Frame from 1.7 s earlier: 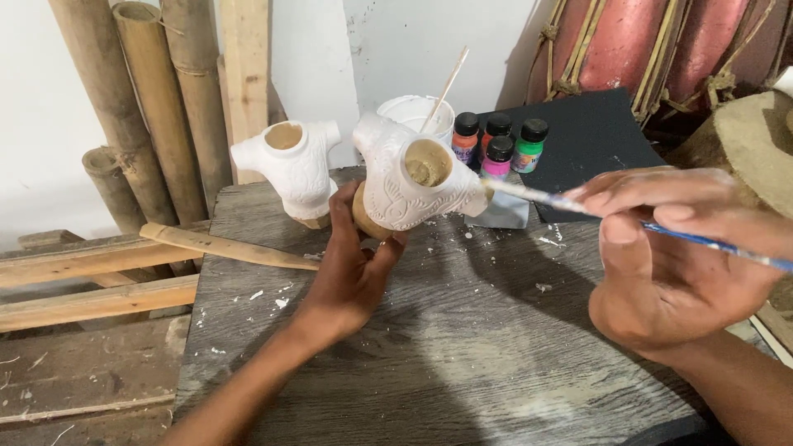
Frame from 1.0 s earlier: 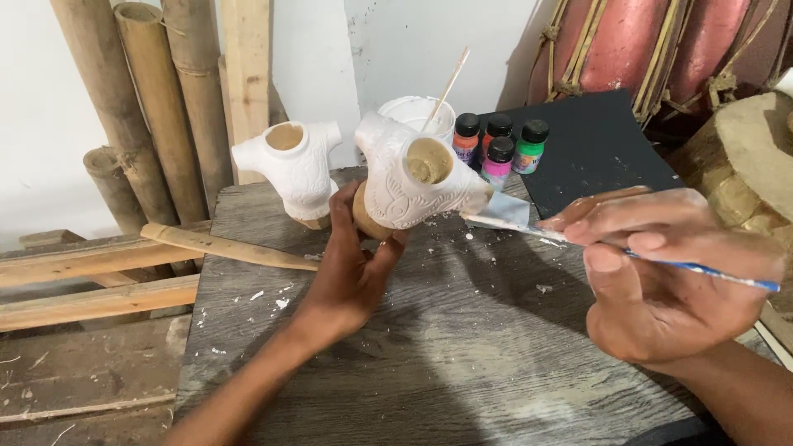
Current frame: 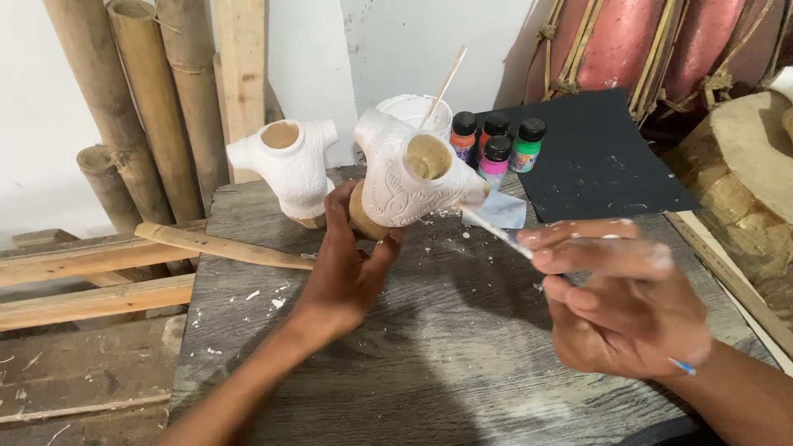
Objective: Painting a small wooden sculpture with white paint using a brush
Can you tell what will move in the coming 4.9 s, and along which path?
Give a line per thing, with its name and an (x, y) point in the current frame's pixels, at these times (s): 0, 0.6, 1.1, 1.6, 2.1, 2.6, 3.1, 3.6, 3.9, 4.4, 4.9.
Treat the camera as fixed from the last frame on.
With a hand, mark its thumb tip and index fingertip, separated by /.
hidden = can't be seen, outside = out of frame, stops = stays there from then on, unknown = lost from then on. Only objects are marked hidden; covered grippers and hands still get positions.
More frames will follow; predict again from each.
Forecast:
white carved wooden torso sculpture: (410, 176) (406, 175) (403, 174) (404, 176) (402, 177) (383, 176) (373, 169) (376, 170) (376, 170) (354, 162) (356, 160)
thin blue-handled paintbrush: (575, 289) (566, 291) (595, 258) (616, 255) (632, 211) (591, 147) (476, 90) (440, 102) (433, 111) (472, 71) (499, 94)
left hand: (397, 234)/(367, 188) (395, 232)/(367, 189) (390, 231)/(364, 189) (393, 235)/(366, 191) (395, 235)/(367, 191) (387, 231)/(352, 190) (378, 223)/(348, 183) (381, 223)/(353, 185) (383, 221)/(352, 186) (373, 216)/(346, 192) (376, 215)/(348, 191)
right hand: (552, 285)/(556, 278) (543, 296)/(535, 275) (581, 269)/(579, 263) (597, 248)/(644, 250) (620, 200)/(668, 204) (594, 144)/(594, 133) (485, 76)/(493, 64) (446, 97)/(437, 128) (434, 111)/(423, 129) (518, 16)/(492, 43) (512, 78)/(520, 67)

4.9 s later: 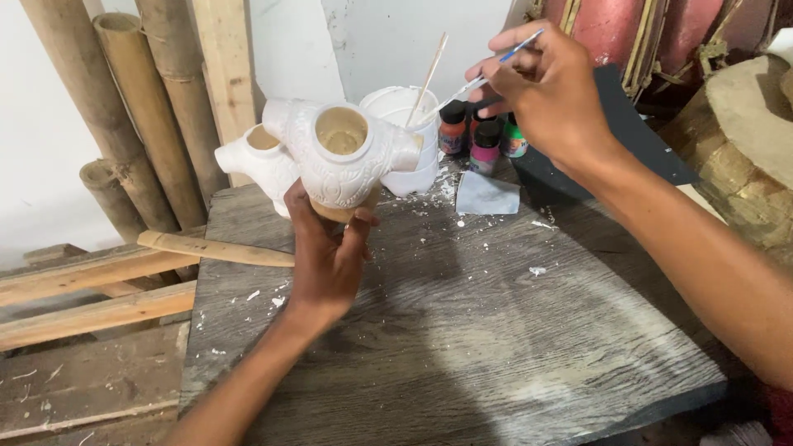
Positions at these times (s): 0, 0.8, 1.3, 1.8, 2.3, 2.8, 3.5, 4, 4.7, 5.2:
white carved wooden torso sculpture: (339, 156) (345, 152) (346, 155) (357, 156) (366, 160) stops
thin blue-handled paintbrush: (478, 79) (498, 73) (494, 77) (518, 74) (540, 101) (544, 114) (546, 113) (550, 120) (566, 122) (571, 125)
left hand: (363, 209)/(334, 188) (364, 206)/(334, 177) (361, 209)/(324, 173) (363, 213)/(326, 172) (370, 215)/(337, 176) (367, 217)/(333, 177) stops
right hand: (489, 62)/(497, 50) (509, 48)/(521, 54) (507, 63)/(517, 57) (547, 64)/(549, 65) (570, 90)/(588, 64) (573, 104)/(595, 72) (566, 104)/(594, 86) (568, 115)/(599, 98) (585, 112)/(624, 103) (588, 116)/(630, 104)

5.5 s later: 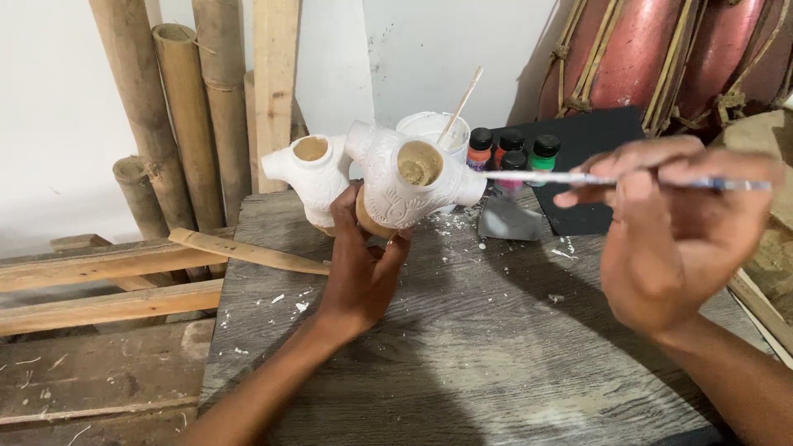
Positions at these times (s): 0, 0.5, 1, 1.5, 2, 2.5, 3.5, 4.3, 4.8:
white carved wooden torso sculpture: (405, 180) (410, 183) stops
thin blue-handled paintbrush: (623, 181) (598, 251) (597, 244) (572, 283) (568, 288) (573, 292) (591, 257) stops
right hand: (634, 174)/(685, 173) (601, 257)/(649, 259) (593, 249)/(631, 257) (564, 288)/(582, 302) (561, 295)/(564, 298) (565, 300)/(566, 306) (586, 259)/(601, 277) (588, 257)/(609, 276) (583, 263)/(600, 275)

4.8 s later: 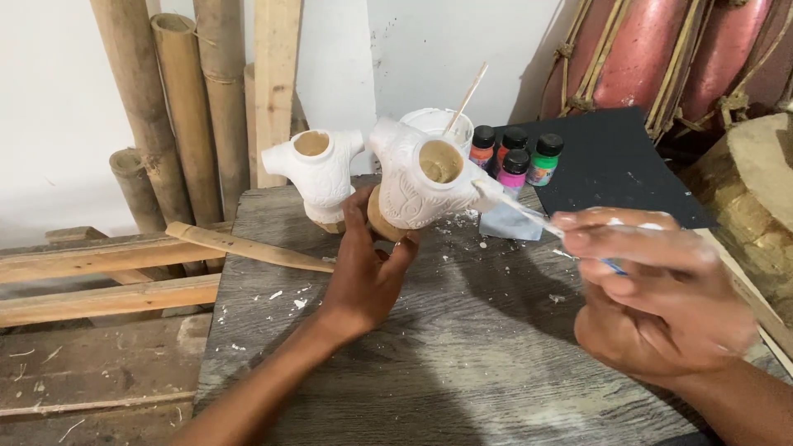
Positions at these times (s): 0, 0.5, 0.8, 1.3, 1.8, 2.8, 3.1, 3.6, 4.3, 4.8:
thin blue-handled paintbrush: (600, 258) (598, 253) (618, 250) (621, 247) (615, 234) (605, 269) (611, 265) (599, 265) (602, 263) (621, 248)
right hand: (591, 262)/(610, 275) (594, 258)/(609, 273) (613, 254)/(638, 264) (608, 243)/(626, 255) (602, 233)/(602, 254) (597, 273)/(627, 272) (606, 271)/(597, 274) (584, 266)/(589, 269) (596, 262)/(627, 262) (604, 256)/(631, 267)

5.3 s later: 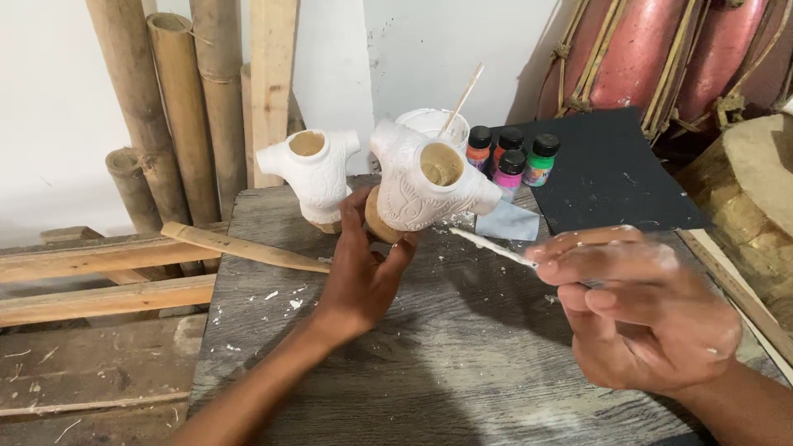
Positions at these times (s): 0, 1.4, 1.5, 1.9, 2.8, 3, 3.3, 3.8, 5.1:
thin blue-handled paintbrush: (582, 284) (609, 249) (592, 276) (611, 243) (626, 241) (624, 246) (627, 238) (617, 274) (598, 276)
right hand: (576, 290)/(585, 291) (596, 257)/(615, 258) (569, 281)/(579, 291) (609, 253)/(627, 260) (619, 239)/(657, 248) (620, 236)/(649, 253) (618, 236)/(645, 238) (593, 287)/(608, 293) (591, 287)/(595, 284)

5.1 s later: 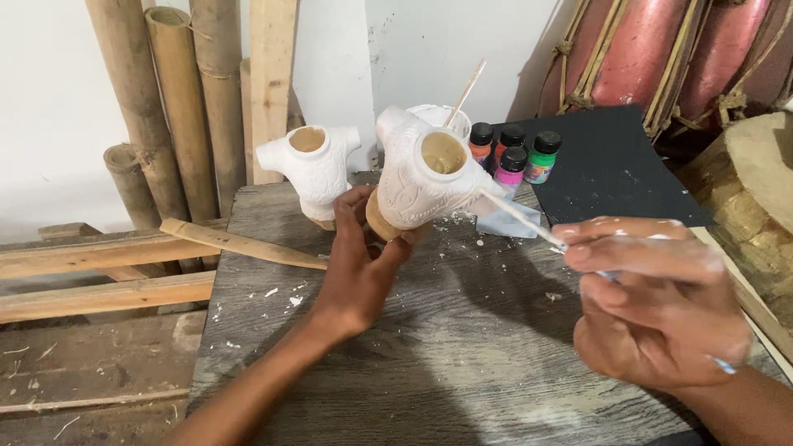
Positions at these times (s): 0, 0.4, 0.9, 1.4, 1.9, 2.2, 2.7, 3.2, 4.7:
white carved wooden torso sculpture: (425, 173) (433, 173) (426, 169) (430, 169) (430, 171) (432, 170) (434, 172) (437, 174) (443, 177)
thin blue-handled paintbrush: (603, 275) (632, 288) (571, 312) (548, 301) (513, 306) (549, 304) (494, 302) (501, 313) (512, 320)
left hand: (408, 234)/(380, 196) (398, 230)/(380, 195) (393, 227)/(372, 194) (398, 229)/(370, 194) (398, 229)/(370, 196) (399, 229)/(373, 194) (399, 232)/(376, 197) (403, 230)/(381, 196) (408, 237)/(382, 198)
right hand: (596, 286)/(601, 284) (630, 297)/(660, 292) (542, 325)/(543, 333) (525, 311)/(527, 320) (497, 322)/(482, 337) (534, 314)/(536, 337) (477, 323)/(470, 341) (479, 334)/(476, 340) (498, 328)/(498, 349)

